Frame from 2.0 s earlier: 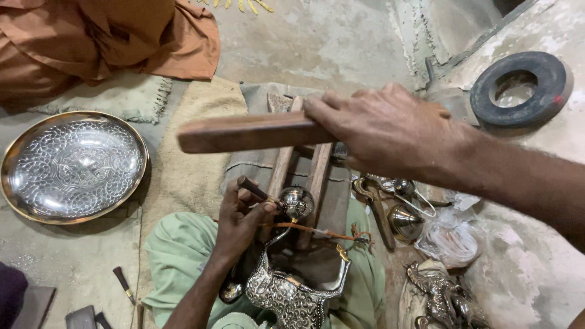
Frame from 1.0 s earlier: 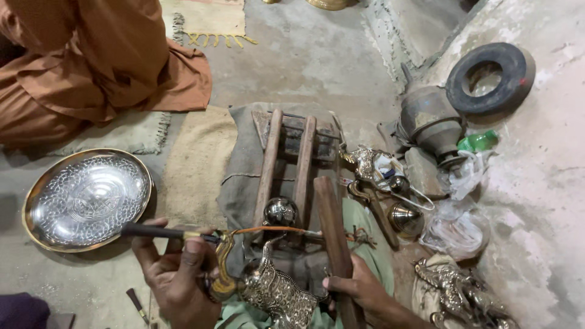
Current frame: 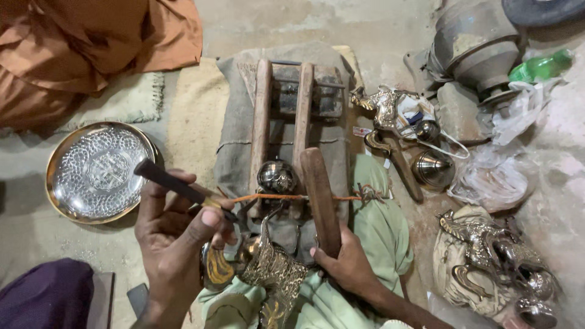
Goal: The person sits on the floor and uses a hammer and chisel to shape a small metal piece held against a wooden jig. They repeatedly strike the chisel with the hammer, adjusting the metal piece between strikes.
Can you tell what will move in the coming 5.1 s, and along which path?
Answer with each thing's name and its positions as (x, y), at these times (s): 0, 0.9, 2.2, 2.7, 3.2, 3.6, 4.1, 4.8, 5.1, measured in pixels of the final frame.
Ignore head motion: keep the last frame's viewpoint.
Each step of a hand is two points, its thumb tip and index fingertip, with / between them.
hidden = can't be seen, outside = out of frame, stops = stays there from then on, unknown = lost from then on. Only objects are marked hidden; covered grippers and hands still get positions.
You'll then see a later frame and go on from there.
wooden mallet stick: (324, 218) (335, 231) (379, 200) (382, 200) (391, 192) (377, 194) (379, 196) (376, 197) (386, 184)
small dark-handled chisel: (187, 192) (244, 198) (310, 188) (308, 187) (306, 188) (303, 187) (300, 189) (296, 188) (293, 187)
engraved metal horse figurine: (276, 272) (288, 290) (292, 296) stops
left hand: (216, 212)/(193, 176) (267, 219)/(254, 187) (293, 203)/(315, 176) (292, 208)/(317, 174) (290, 206)/(311, 174) (293, 204)/(314, 171) (292, 206)/(311, 174) (286, 203)/(303, 170) (284, 206)/(301, 174)
right hand: (312, 248)/(321, 224) (321, 263)/(336, 233) (375, 226)/(388, 197) (379, 227)/(393, 196) (383, 222)/(400, 192) (382, 220)/(396, 188) (387, 223)/(399, 188) (395, 225)/(401, 190) (390, 213)/(405, 180)

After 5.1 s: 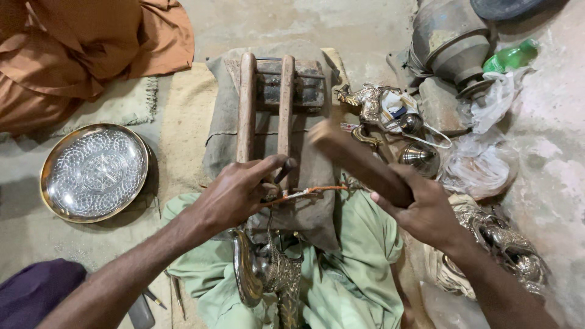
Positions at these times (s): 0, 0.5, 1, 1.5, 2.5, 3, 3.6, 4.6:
wooden mallet stick: (371, 172) (377, 156) (366, 159) (372, 139) (344, 147) (343, 137) (338, 136) (313, 138)
small dark-handled chisel: (281, 175) (278, 175) (275, 174) (273, 175) (257, 176) (255, 177) (251, 177) (239, 182)
left hand: (273, 194)/(288, 162) (273, 190)/(284, 160) (266, 189)/(277, 159) (266, 192)/(276, 161) (258, 189)/(256, 169) (255, 191)/(256, 171) (252, 187)/(252, 165) (244, 191)/(238, 174)
right hand: (376, 199)/(389, 166) (375, 191)/(384, 157) (384, 190)/(379, 155) (388, 169)/(377, 133) (370, 153)/(361, 125) (369, 143)/(358, 119) (358, 137)/(353, 116) (341, 134)/(333, 118)

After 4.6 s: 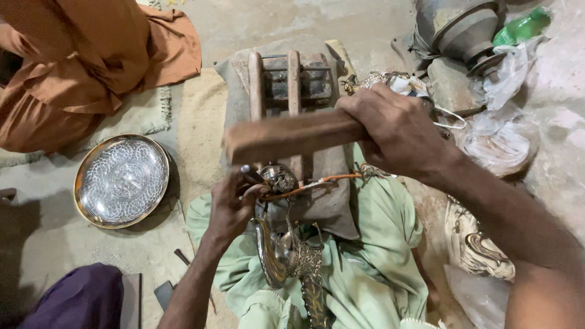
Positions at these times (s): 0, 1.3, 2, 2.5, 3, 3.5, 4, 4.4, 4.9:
wooden mallet stick: (324, 129) (318, 115) (330, 125) (330, 120) (343, 120) (363, 134) (362, 160) (382, 128) (362, 148)
small dark-handled chisel: (256, 178) (255, 176) (255, 179) (246, 158) (274, 163) (304, 154) (301, 151) stops
left hand: (261, 187)/(254, 171) (263, 180)/(256, 163) (267, 181)/(259, 160) (261, 172)/(242, 145) (288, 170)/(271, 133) (295, 170)/(307, 134) (290, 168)/(303, 134) stops
right hand: (352, 122)/(342, 107) (347, 111)/(328, 90) (345, 117)/(328, 102) (365, 142)/(348, 106) (368, 136)/(360, 103) (363, 175)/(376, 144) (362, 193)/(372, 170) (376, 171)/(381, 140) (375, 173)/(380, 141)

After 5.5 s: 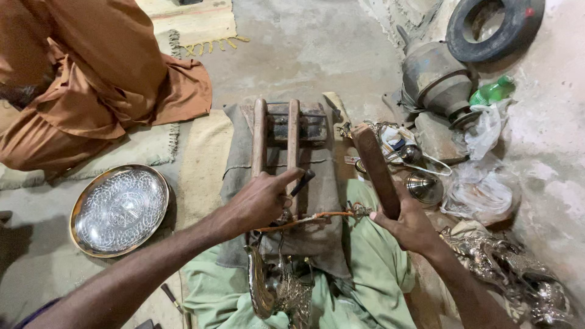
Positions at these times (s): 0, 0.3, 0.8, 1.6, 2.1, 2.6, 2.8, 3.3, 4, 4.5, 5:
wooden mallet stick: (378, 178) (362, 198) (371, 200) (365, 212) (365, 212) (367, 204) (373, 187) (364, 195) (359, 180) (366, 177) (377, 171)
small dark-handled chisel: (299, 187) (298, 188) (299, 190) (302, 193) (303, 193) (291, 193) (291, 194) (290, 195) stops
right hand: (372, 217)/(380, 185) (371, 224)/(379, 193) (373, 225)/(383, 194) (373, 240)/(378, 214) (371, 236)/(378, 216) (368, 226)/(378, 199) (371, 211)/(384, 194) (380, 215)/(381, 191) (378, 198)/(378, 174) (375, 201)/(380, 171) (372, 200)/(376, 173)

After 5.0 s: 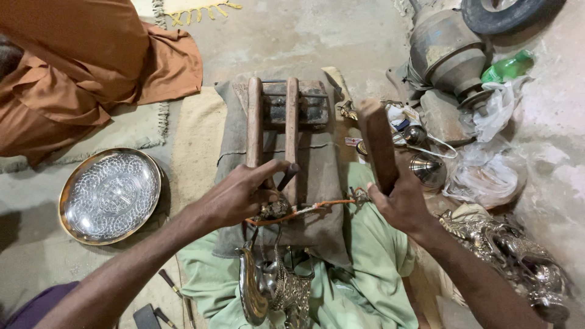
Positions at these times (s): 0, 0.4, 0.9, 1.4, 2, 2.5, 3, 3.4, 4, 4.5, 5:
wooden mallet stick: (380, 155) (362, 171) (377, 161) (394, 129) (363, 148) (350, 135) (346, 138) (352, 143) (345, 130) (338, 148) (271, 201)
small dark-handled chisel: (285, 180) (286, 180) (287, 180) (277, 179) (263, 176) (261, 177) (261, 177) (261, 178) (267, 176) (269, 173) (220, 177)
left hand: (279, 197)/(292, 167) (275, 196)/(292, 167) (281, 196)/(298, 163) (270, 195)/(284, 159) (263, 196)/(263, 161) (262, 194)/(261, 160) (262, 194)/(262, 161) (262, 194)/(263, 159) (265, 193)/(268, 161) (267, 190)/(268, 165) (243, 203)/(234, 177)
right hand: (374, 186)/(380, 158) (374, 188)/(380, 161) (372, 194)/(378, 164) (372, 172)/(382, 145) (388, 160)/(369, 132) (366, 140)/(354, 119) (364, 143)/(353, 123) (372, 152)/(360, 126) (365, 155)/(359, 133) (370, 162)/(356, 136) (313, 186)/(305, 158)

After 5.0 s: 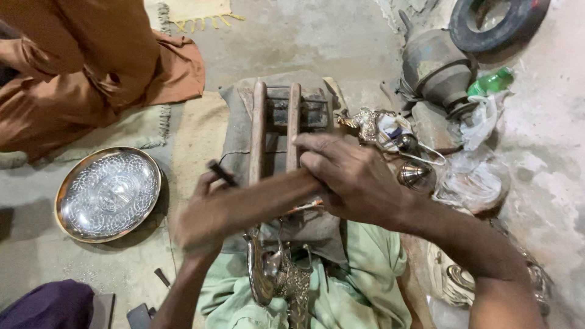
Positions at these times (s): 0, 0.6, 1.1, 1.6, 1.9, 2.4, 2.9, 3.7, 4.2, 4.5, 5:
wooden mallet stick: (274, 196) (323, 237) (349, 236) (349, 230) (360, 217) (363, 204) (378, 196) (369, 209) (367, 211) (351, 220) (354, 216)
small dark-handled chisel: (223, 175) (295, 208) (259, 172) (303, 183) (303, 186) (302, 183) (303, 184) (302, 187) (305, 187) stops
left hand: (244, 201)/(236, 176) (310, 222)/(293, 203) (266, 191)/(258, 162) (289, 200)/(303, 171) (288, 201)/(305, 174) (287, 201)/(303, 171) (290, 203)/(305, 173) (285, 201)/(304, 178) (287, 198)/(309, 180) (285, 195)/(312, 176) (287, 195)/(311, 175)
right hand: (314, 183)/(308, 157) (308, 275)/(309, 242) (326, 263)/(325, 249) (337, 264)/(350, 235) (356, 250)/(369, 217) (363, 230)/(372, 204) (359, 227)/(370, 203) (353, 239)/(366, 217) (351, 242)/(364, 229) (349, 250)/(362, 223) (356, 240)/(369, 218)

